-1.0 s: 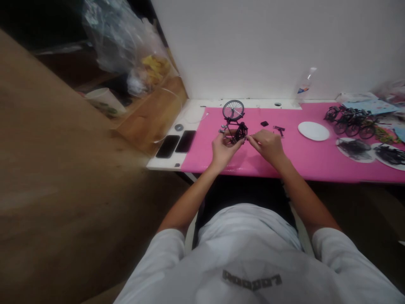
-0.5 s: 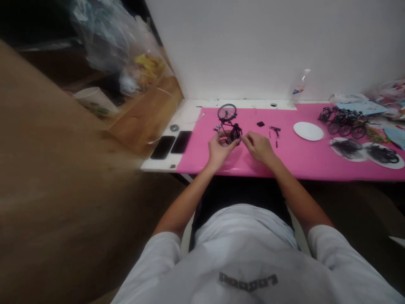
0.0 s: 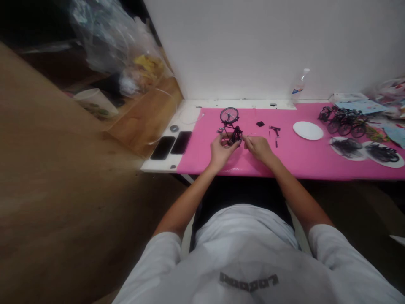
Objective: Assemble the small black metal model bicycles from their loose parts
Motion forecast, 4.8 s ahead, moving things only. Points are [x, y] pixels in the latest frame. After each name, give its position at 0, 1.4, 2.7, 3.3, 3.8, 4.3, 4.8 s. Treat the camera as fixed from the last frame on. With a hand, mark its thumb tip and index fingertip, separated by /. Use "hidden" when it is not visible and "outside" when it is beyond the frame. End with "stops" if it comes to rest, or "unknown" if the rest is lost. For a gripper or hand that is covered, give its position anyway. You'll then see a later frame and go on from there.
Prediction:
right hand: [242, 136]/[245, 149] [240, 145]/[241, 144] [240, 143]/[244, 149] [240, 143]/[243, 148] [240, 145]/[242, 147] [239, 146]/[241, 147] [243, 140]/[243, 148]

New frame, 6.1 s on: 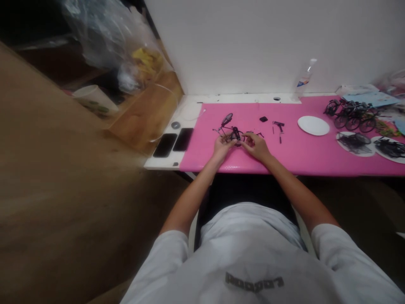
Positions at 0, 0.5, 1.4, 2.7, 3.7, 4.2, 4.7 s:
left hand: [237, 140]/[231, 133] [238, 141]/[231, 133] [241, 143]/[236, 135] stops
right hand: [240, 143]/[241, 136] [241, 141]/[240, 141] [242, 143]/[242, 144] stops

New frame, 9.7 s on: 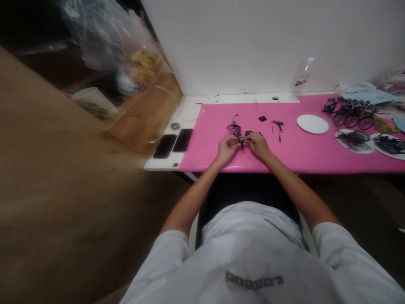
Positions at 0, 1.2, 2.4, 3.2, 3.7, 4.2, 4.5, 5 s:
black model bicycle: [238, 132] [238, 132] [236, 133] [232, 130] [232, 129] [232, 130] [231, 130] [226, 130]
left hand: [241, 144]/[238, 140] [240, 144]/[238, 140] [243, 143]/[240, 137] [239, 138]/[238, 136] [238, 137]/[236, 134] [237, 137]/[234, 134] [238, 137]/[232, 132] [233, 135]/[226, 130]
right hand: [246, 141]/[243, 142] [243, 140]/[242, 140] [246, 133]/[245, 139] [246, 134]/[241, 132] [243, 136]/[240, 135] [243, 137]/[240, 137] [244, 134]/[241, 134] [251, 141]/[248, 133]

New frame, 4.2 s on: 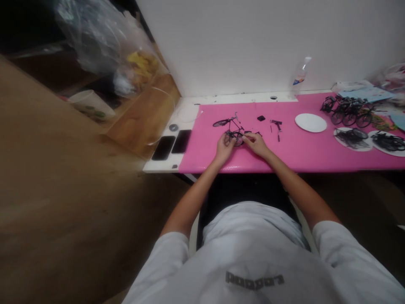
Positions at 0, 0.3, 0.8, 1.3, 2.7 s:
left hand: [236, 137]/[233, 134] [236, 137]/[231, 132] [232, 136]/[225, 130] [233, 137]/[226, 130] [235, 138]/[229, 132]
right hand: [241, 137]/[238, 137] [243, 134]/[240, 134] [250, 140]/[247, 133] [250, 140]/[247, 134] [252, 139]/[250, 135]

